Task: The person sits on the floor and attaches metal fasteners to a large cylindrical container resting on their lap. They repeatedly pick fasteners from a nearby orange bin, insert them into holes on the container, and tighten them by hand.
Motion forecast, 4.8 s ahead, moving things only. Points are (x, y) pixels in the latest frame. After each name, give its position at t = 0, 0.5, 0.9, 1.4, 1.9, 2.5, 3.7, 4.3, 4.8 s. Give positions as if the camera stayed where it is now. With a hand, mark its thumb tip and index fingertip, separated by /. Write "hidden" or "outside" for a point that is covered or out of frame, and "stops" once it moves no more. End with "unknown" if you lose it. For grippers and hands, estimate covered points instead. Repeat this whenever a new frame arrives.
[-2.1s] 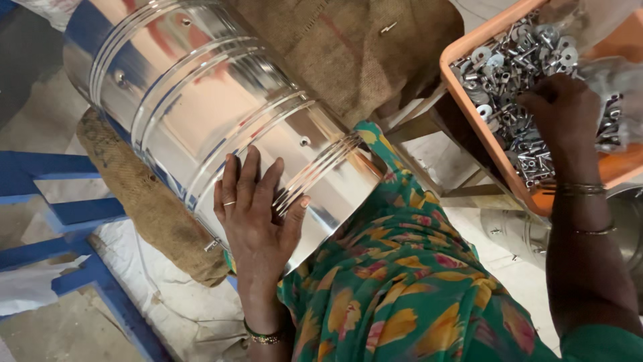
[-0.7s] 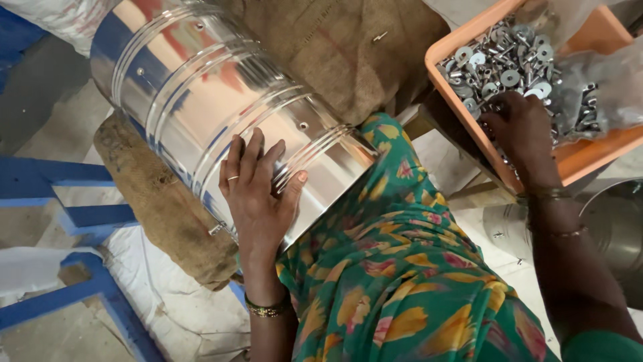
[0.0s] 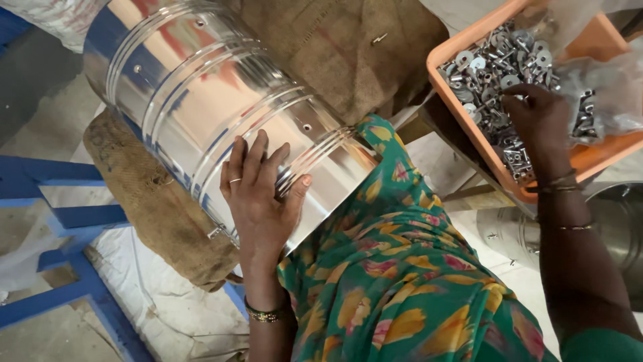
steel cylindrical container: (227, 113) (209, 138) (193, 154) (217, 122) (225, 124) (160, 170) (124, 175) stops
flat metal washer: hidden hidden hidden hidden (509, 105) (317, 140) (220, 164) (248, 170) (243, 163)
metal bolt: hidden hidden hidden hidden hidden (323, 116) (257, 165) (251, 164) (247, 160)
left hand: (310, 176)/(286, 148) (304, 178)/(280, 150) (303, 178)/(278, 151) (303, 170)/(280, 145) (303, 173)/(279, 150) (272, 173)/(249, 158) (220, 177)/(217, 176) (234, 187)/(225, 181) (233, 182)/(227, 174)
right hand: (506, 99)/(507, 97) (500, 90)/(499, 91) (497, 99)/(494, 97) (492, 105)/(495, 101) (525, 88)/(509, 86) (323, 131)/(310, 119) (268, 168)/(256, 159) (269, 165)/(268, 159) (261, 153)/(261, 151)

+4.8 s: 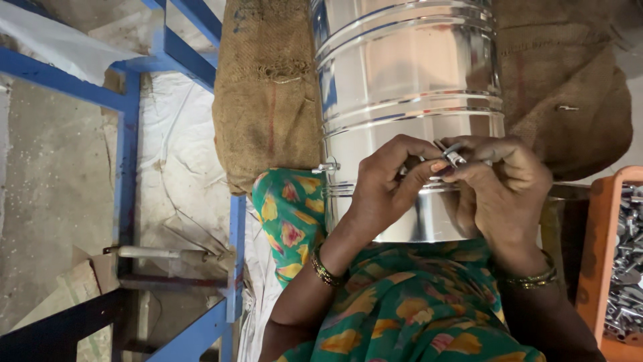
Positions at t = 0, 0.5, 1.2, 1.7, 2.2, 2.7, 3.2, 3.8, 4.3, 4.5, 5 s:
steel cylindrical container: (410, 106) (395, 113) (367, 122) (378, 115) (408, 92) (411, 92) stops
flat metal washer: (452, 154) (448, 165) (404, 162) (399, 160) (400, 161) hidden hidden hidden hidden hidden hidden
metal bolt: (447, 152) (463, 164) (410, 162) (398, 159) (401, 157) (397, 158) (409, 162) (414, 160) stops
left hand: (438, 165)/(435, 154) (332, 184)/(356, 133) (354, 160)/(385, 126) (387, 148)/(393, 124) (414, 164)/(405, 148) (400, 168)/(400, 146) (410, 169)/(410, 156) (416, 167)/(412, 153) stops
right hand: (468, 156)/(471, 155) (485, 161)/(476, 158) (414, 154)/(423, 148) (433, 291)/(426, 290) (437, 204)/(436, 193) (447, 199)/(448, 186) (442, 200)/(444, 186) stops

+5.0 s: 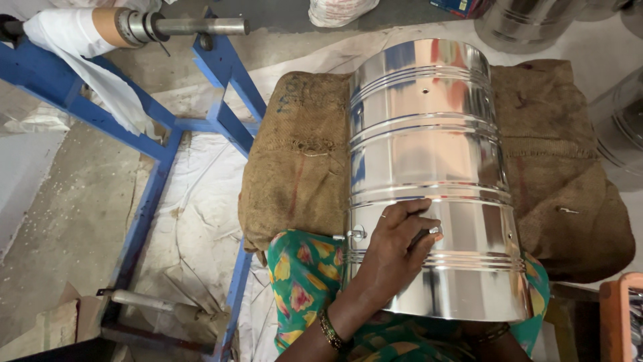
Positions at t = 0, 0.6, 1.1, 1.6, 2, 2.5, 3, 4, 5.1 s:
flat metal washer: hidden hidden hidden hidden hidden hidden hidden (438, 233) (404, 232)
metal bolt: (434, 230) (438, 231) (438, 231) (440, 231) (440, 232) (441, 233) (441, 234) (440, 233) (401, 231)
left hand: (436, 239)/(434, 225) (440, 238)/(437, 226) (439, 239)/(437, 225) (441, 240)/(439, 226) (442, 242)/(440, 227) (443, 243)/(439, 228) (444, 243)/(440, 229) (441, 241)/(433, 230) (404, 238)/(398, 228)

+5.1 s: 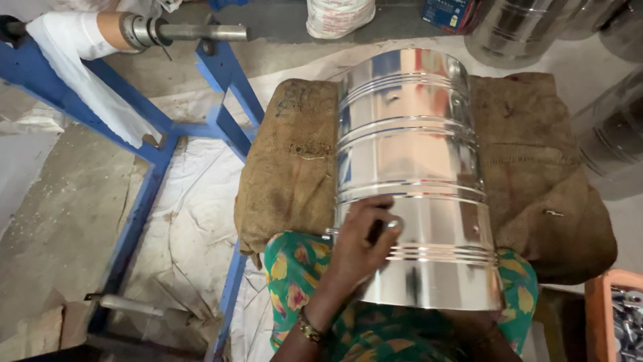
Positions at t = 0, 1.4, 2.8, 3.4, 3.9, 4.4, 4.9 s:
steel cylindrical container: (412, 181) (418, 177) (451, 165) stops
left hand: (395, 230)/(390, 222) (339, 223)/(341, 219) (426, 238)/(425, 220) (429, 238)/(430, 220) (427, 236)/(428, 218) (421, 238)/(423, 219) (427, 239)/(427, 220)
right hand: (435, 275)/(440, 259) (495, 299)/(504, 258) outside (618, 338)/(620, 331) (610, 337)/(616, 339) outside outside

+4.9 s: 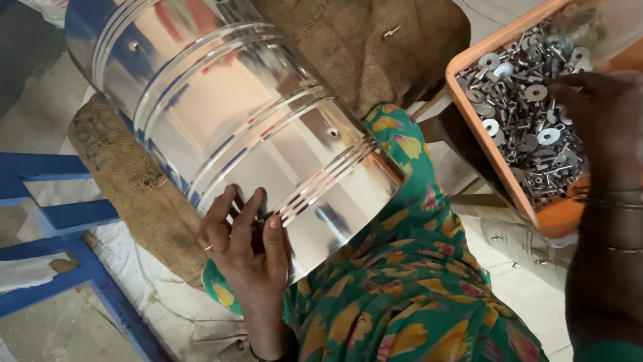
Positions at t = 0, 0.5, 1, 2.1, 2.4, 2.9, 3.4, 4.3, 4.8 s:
steel cylindrical container: (233, 121) (236, 125) (214, 165) (205, 178) (208, 177) (209, 173) (218, 137) (222, 114) (227, 118)
flat metal washer: (535, 93) (515, 95) (288, 175) (247, 193) (250, 193) (251, 191) (254, 184) (245, 198) (245, 197)
metal bolt: hidden hidden (330, 168) (259, 180) (242, 198) (250, 192) (252, 183) (240, 198) (240, 198)
left hand: (273, 214)/(259, 195) (272, 211)/(257, 190) (219, 218)/(199, 201) (249, 227)/(236, 205) (252, 231)/(239, 204) (252, 229)/(241, 202) (245, 218)/(234, 196) (245, 198)/(235, 188) (247, 197)/(237, 191)
right hand: (562, 85)/(562, 85) (529, 95)/(522, 110) (294, 176)/(295, 165) (267, 173)/(255, 174) (253, 185)/(244, 187) (253, 185)/(234, 185) (281, 157)/(263, 146) (594, 99)/(591, 84) (498, 156)/(500, 153)

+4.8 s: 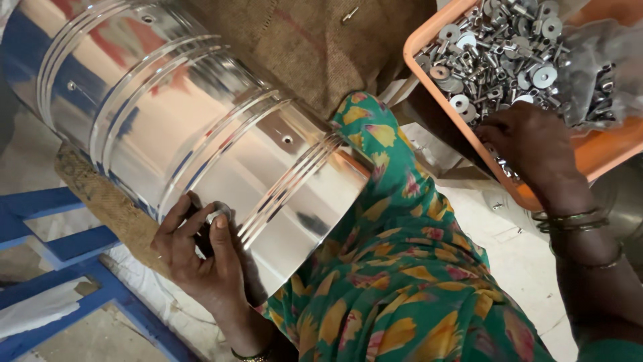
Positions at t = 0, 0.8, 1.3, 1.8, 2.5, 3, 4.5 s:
steel cylindrical container: (186, 136) (179, 144) (176, 170) (147, 192) (132, 197) (196, 142) (196, 145)
flat metal washer: (219, 213) (217, 210) (201, 217) (195, 224) hidden hidden hidden
metal bolt: (214, 215) (211, 211) (198, 216) (195, 221) (193, 228) (192, 227) (186, 230)
left hand: (220, 214)/(209, 208) (219, 211)/(209, 204) (204, 222)/(185, 207) (208, 221)/(186, 218) (205, 230)/(187, 228) (203, 231)/(188, 226) (196, 235)/(184, 230)
right hand: (481, 131)/(484, 127) (479, 136)/(479, 124) (470, 180)/(461, 168) unknown

